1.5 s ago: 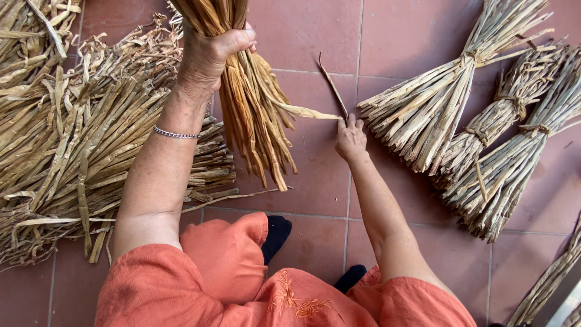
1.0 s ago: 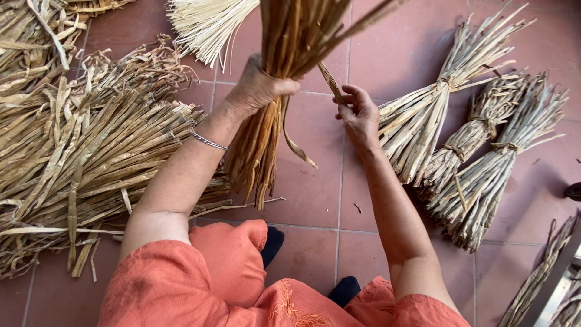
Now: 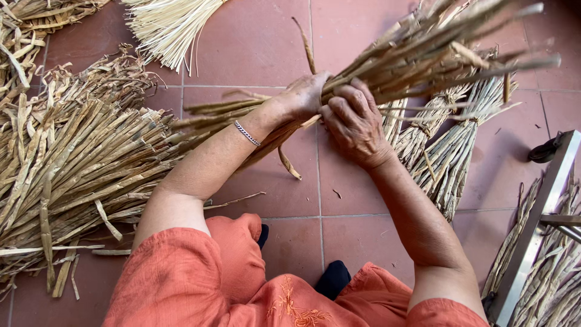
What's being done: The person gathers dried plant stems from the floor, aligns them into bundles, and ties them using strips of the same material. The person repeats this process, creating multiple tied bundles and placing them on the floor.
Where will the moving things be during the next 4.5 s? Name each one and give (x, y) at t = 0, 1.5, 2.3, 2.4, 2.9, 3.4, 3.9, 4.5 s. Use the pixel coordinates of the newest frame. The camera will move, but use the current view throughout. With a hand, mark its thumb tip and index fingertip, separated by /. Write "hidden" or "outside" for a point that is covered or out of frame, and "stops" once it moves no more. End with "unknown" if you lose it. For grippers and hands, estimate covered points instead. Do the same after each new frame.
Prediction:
bundle of dried brown stems: (338, 91) (353, 77) (350, 93) (354, 96) (364, 108) (343, 126) (326, 116) (323, 113)
dried stem tying strip: (310, 62) (324, 49) (332, 73) (330, 78) (338, 95) (308, 117) (278, 112) (275, 113)
left hand: (330, 116)/(332, 82) (348, 62)/(360, 79) (336, 71)/(335, 59) (335, 75)/(316, 51) (326, 100)/(339, 78) (304, 118)/(307, 122) (290, 133)/(284, 107) (282, 115)/(274, 138)
right hand: (328, 115)/(323, 106) (340, 90)/(344, 48) (331, 97)/(343, 71) (336, 101)/(344, 82) (347, 100)/(348, 93) (322, 121)/(323, 114) (307, 117)/(317, 95) (304, 120)/(307, 103)

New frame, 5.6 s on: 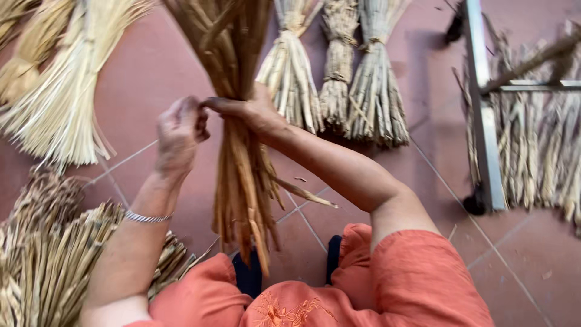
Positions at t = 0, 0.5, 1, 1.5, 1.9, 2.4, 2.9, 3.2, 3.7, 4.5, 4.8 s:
bundle of dried brown stems: (236, 104) (236, 100) (210, 102) (227, 92) (252, 95) (276, 89) (312, 80) (315, 88) (330, 71) stops
dried stem tying strip: (205, 104) (223, 99) (222, 102) hidden hidden hidden hidden hidden (325, 37) stops
bunch of long dried stems: (531, 136) (531, 136) (531, 136) (531, 136) (531, 136) (531, 136) (531, 136) (531, 136) (531, 136) (531, 136) outside
wheeled metal rack: (481, 91) (481, 91) (481, 91) (481, 91) (481, 91) (481, 91) (481, 91) (481, 91) (486, 128) (458, 110) (466, 109)
left hand: (192, 102)/(202, 111) (203, 109)/(208, 100) (206, 87)/(217, 97) (220, 115)/(233, 117) (258, 179)/(239, 136) (290, 110)/(273, 89) (305, 112)/(297, 81) (303, 116)/(296, 84) (279, 129)/(279, 111) (448, 178)/(434, 143) (447, 182)/(436, 145)
right hand: (211, 106)/(213, 100) (227, 87)/(234, 86) (222, 95)/(203, 85) (222, 78)/(223, 73) (272, 34)/(260, 40) (282, 153)/(312, 120) (302, 133)/(318, 119) (357, 201)/(363, 186) (463, 202)/(496, 191) (453, 188)/(471, 183) (453, 184)/(500, 155)

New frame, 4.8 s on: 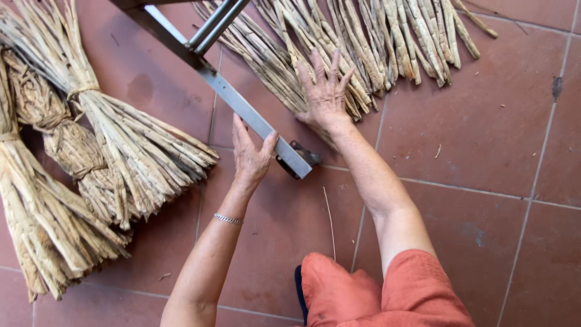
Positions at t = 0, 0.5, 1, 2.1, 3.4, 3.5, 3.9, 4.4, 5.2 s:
bunch of long dried stems: (350, 45) (367, 39) outside (370, 132) (171, 307) outside outside outside outside
left hand: (276, 136)/(234, 112) (299, 136)/(296, 107) (316, 124)/(295, 105) (377, 251)/(363, 211) (373, 221)/(369, 174) (333, 226)/(327, 180) (59, 320)/(20, 283) outside outside
right hand: (297, 119)/(301, 59) (323, 87)/(340, 57) (421, 32)/(472, 7) (388, 214)/(413, 188) (376, 198)/(378, 183) (332, 202)/(332, 187) outside outside outside

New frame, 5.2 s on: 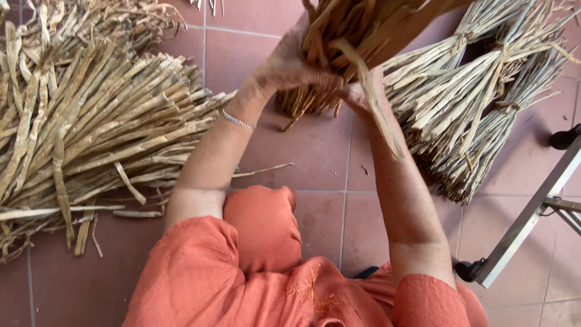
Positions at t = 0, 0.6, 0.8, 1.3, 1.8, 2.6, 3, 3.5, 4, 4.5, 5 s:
bunch of long dried stems: (345, 45) (289, 34) (263, 35) (233, 49) (200, 43) (211, 32) (288, 17) (298, 19) (298, 56) (294, 36) (331, 13)
dried stem tying strip: hidden hidden hidden (318, 105) (311, 91) (380, 5) (342, 8) (309, 41) (297, 25) (299, 8) outside
left hand: (342, 88)/(345, 6) (302, 36)/(305, 16) (276, 40)/(278, 21) (261, 59)/(251, 31) (215, 25)/(214, 19) (232, 19)/outside (305, 23)/(306, 12) (301, 37)/(293, 17) (295, 66)/(291, 51) (297, 26)/(293, 31) (323, 3)/outside
right hand: (344, 72)/(351, 42) (306, 61)/(332, 10) (299, 42)/(297, 19) (243, 61)/(256, 46) (250, 62)/(254, 58) (390, 6)/(380, 5) (334, 1)/outside (317, 32)/(318, 26) (300, 38)/(303, 37) (311, 14)/outside (329, 12)/outside

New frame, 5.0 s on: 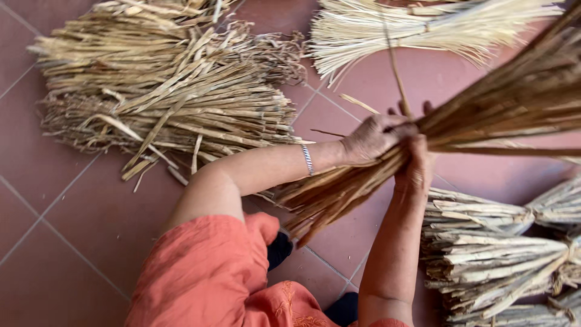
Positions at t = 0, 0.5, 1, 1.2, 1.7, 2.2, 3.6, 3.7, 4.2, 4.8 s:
bunch of long dried stems: (418, 141) (418, 137) (409, 141) (403, 141) (392, 143) (402, 140) (407, 140) (406, 139) (406, 145) (386, 156)
dried stem tying strip: (404, 104) (408, 111) (393, 117) (384, 106) (373, 111) (371, 120) (387, 134) (387, 133) (388, 138) (380, 147)
left hand: (414, 130)/(425, 130) (411, 135)/(422, 124) (401, 120)/(405, 112) (392, 114)/(389, 118) (381, 108)/(378, 114) (380, 130)/(395, 107) (384, 138)/(379, 140) (385, 124)/(378, 130) (378, 143)/(371, 143) (366, 140)/(376, 142)
right hand: (416, 139)/(429, 110) (412, 131)/(413, 115) (401, 138)/(398, 119) (390, 136)/(392, 117) (386, 131)/(381, 134) (391, 136)/(388, 136) (394, 128)/(401, 121) (393, 128)/(396, 124) (395, 130)/(400, 125) (395, 145)/(389, 141)

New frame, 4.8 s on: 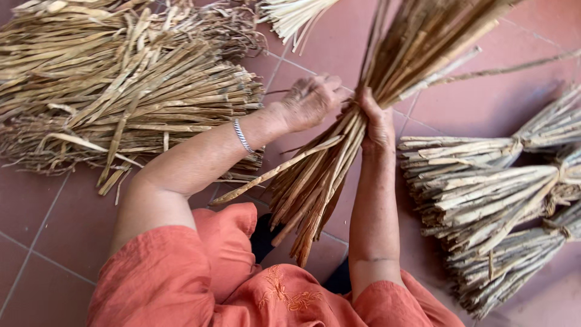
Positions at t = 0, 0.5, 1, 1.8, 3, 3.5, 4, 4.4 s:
bunch of long dried stems: (365, 107) (353, 111) (367, 113) (406, 100) (463, 154) stops
left hand: (336, 93)/(347, 94) (346, 93)/(336, 104) (327, 183)/(325, 116) (440, 106)/(440, 64) (323, 154)/(323, 148) (201, 144)/(198, 137) (65, 98)/(69, 139) (101, 107)/(88, 128)
right hand: (365, 91)/(360, 89) (371, 104)/(353, 77) (392, 96)/(385, 96) (412, 147)/(480, 109) (529, 251)/(543, 254) (471, 205)/(485, 199) unknown

